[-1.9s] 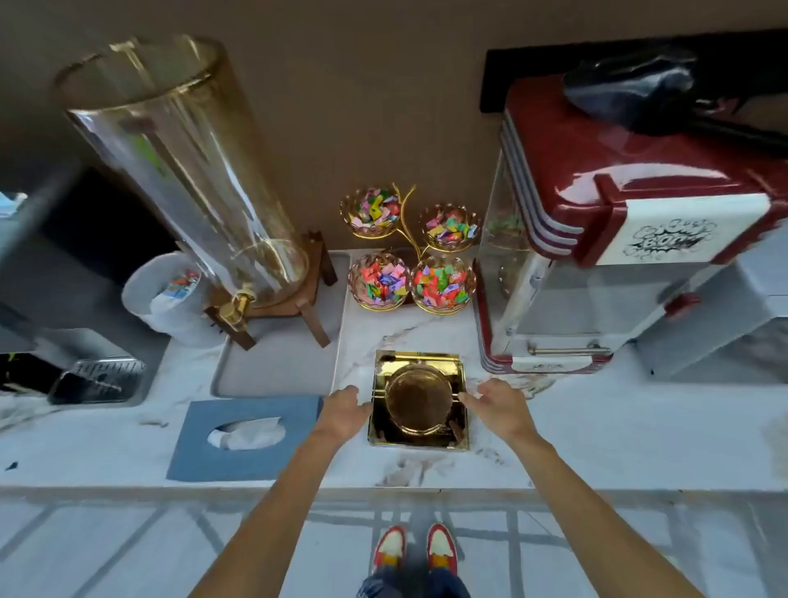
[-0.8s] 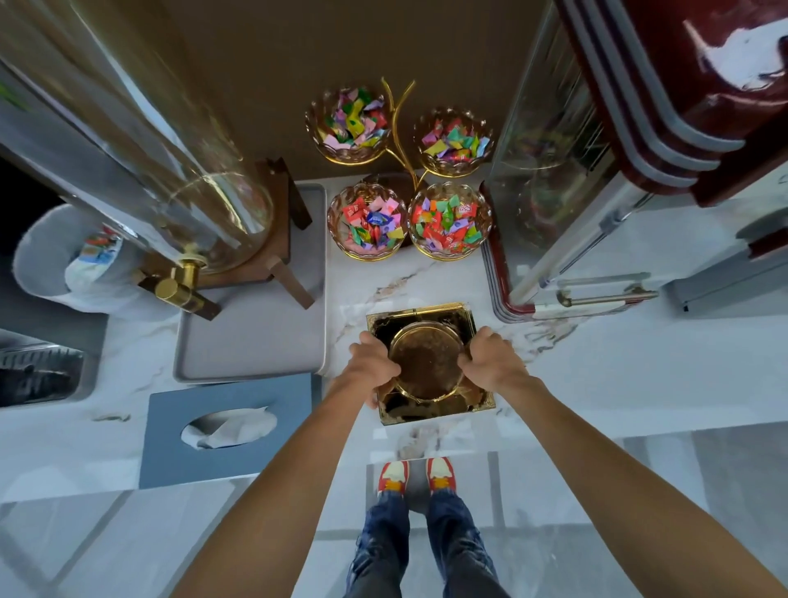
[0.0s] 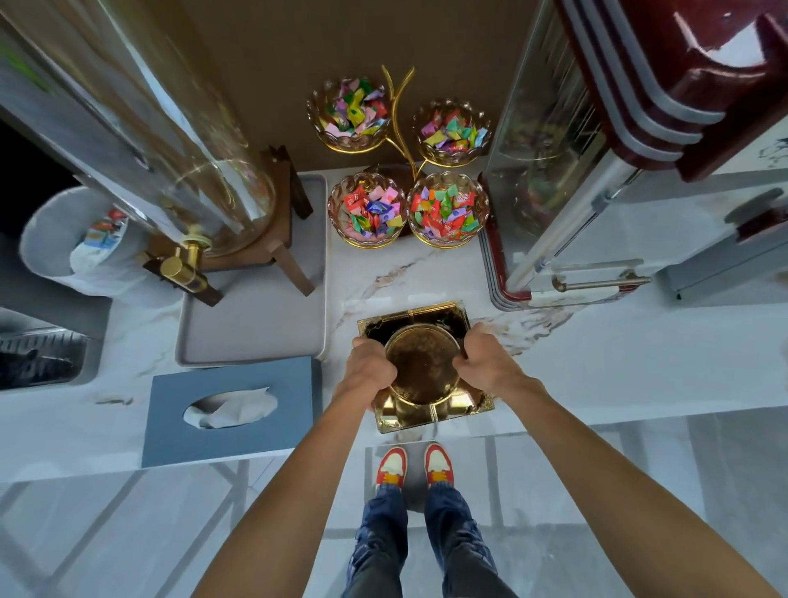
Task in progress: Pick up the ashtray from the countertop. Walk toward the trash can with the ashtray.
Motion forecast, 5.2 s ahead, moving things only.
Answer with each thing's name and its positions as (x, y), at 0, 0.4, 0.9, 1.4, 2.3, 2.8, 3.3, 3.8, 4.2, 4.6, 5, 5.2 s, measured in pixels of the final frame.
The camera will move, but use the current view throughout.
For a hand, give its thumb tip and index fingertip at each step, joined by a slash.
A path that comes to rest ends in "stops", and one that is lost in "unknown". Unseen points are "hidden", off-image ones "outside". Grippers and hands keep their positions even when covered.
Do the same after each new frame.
square gold glass ashtray: (424, 365) (429, 382) (459, 405) (555, 484) outside hidden hidden hidden hidden hidden hidden hidden
left hand: (385, 380)/(372, 354) (394, 382)/(366, 343) (414, 396)/(395, 325) (496, 459)/(507, 355) outside unknown
right hand: (458, 354)/(469, 343) (465, 376)/(482, 366) (510, 396)/(531, 373) (635, 504)/(695, 460) outside unknown

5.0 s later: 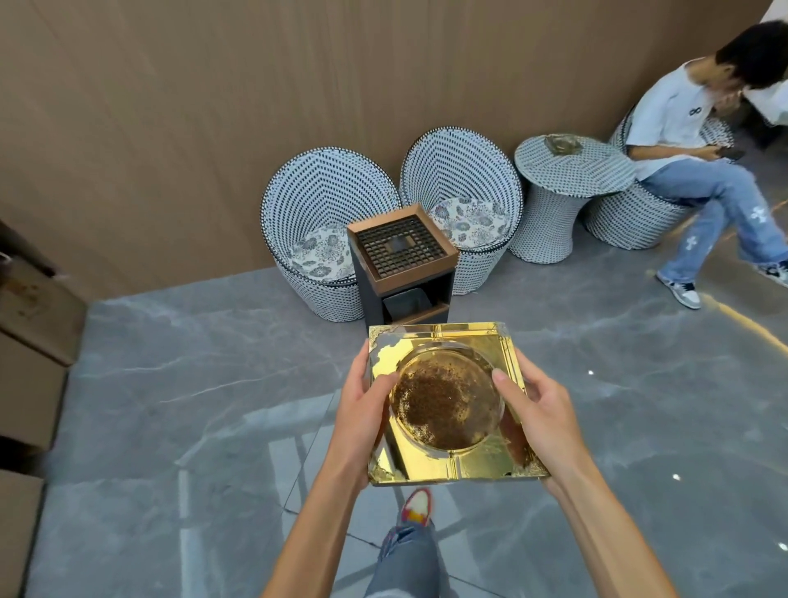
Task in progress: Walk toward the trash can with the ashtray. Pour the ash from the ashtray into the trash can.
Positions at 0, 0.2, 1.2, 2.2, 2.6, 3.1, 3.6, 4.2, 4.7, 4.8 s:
square gold glass ashtray: (448, 401) (455, 348) (453, 281) (437, 313) (429, 310) stops
left hand: (393, 373)/(371, 340) (405, 327)/(388, 299) (420, 274)/(401, 269) (409, 310)/(410, 311) (403, 305)/(406, 308) (410, 304)/(402, 305) stops
right hand: (497, 372)/(496, 342) (494, 324)/(493, 298) (463, 259)/(465, 258) (443, 295)/(441, 298) stops

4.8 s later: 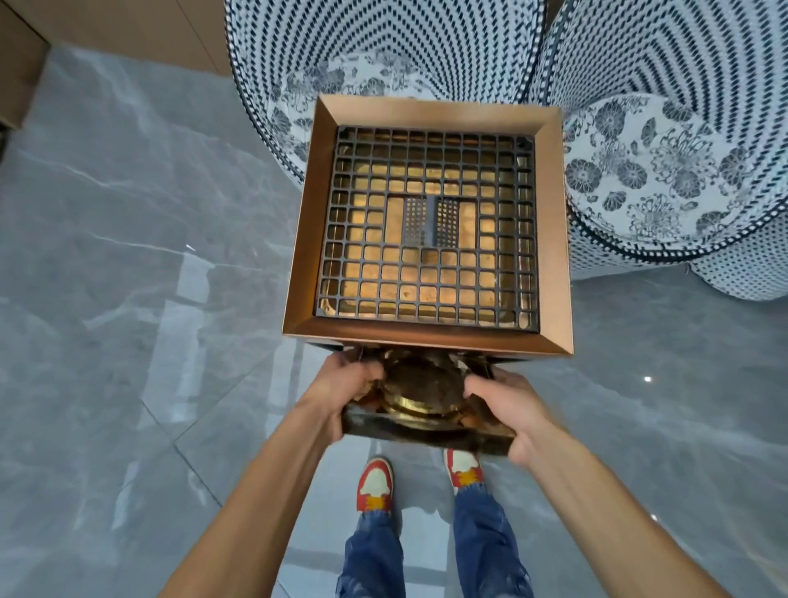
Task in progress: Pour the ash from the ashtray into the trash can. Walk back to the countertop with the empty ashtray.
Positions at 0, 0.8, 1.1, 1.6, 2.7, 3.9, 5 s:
square gold glass ashtray: (425, 395) (428, 443) (421, 481) outside hidden hidden hidden
left hand: (385, 378)/(375, 360) (384, 437)/(364, 389) (367, 495)/(337, 416) outside/(220, 494) unknown
right hand: (461, 393)/(463, 380) (466, 438)/(482, 384) (463, 485)/(491, 405) outside/(564, 431) unknown

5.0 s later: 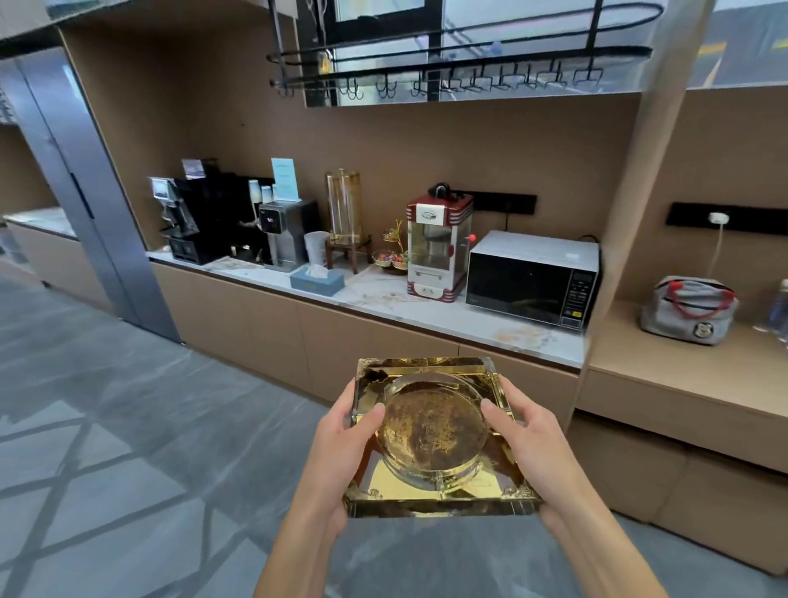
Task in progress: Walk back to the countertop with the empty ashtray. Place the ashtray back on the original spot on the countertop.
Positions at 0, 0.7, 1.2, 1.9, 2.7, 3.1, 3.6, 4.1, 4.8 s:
square gold glass ashtray: (433, 433) (387, 300) (342, 262) (347, 244) (362, 248) (369, 265) (374, 282) (375, 289) (375, 290)
left hand: (378, 405)/(376, 381) (355, 284)/(347, 268) (319, 256)/(316, 240) (331, 234)/(326, 227) (349, 247)/(351, 233) (359, 263)/(362, 254) (364, 279)/(367, 270) (365, 286)/(367, 276) (365, 290)/(366, 281)
right hand: (483, 405)/(482, 378) (416, 282)/(422, 266) (364, 245)/(374, 240) (366, 235)/(373, 230) (373, 249)/(385, 247) (379, 267)/(393, 266) (382, 286)/(393, 284) (384, 293)/(396, 291) (385, 292)/(392, 288)

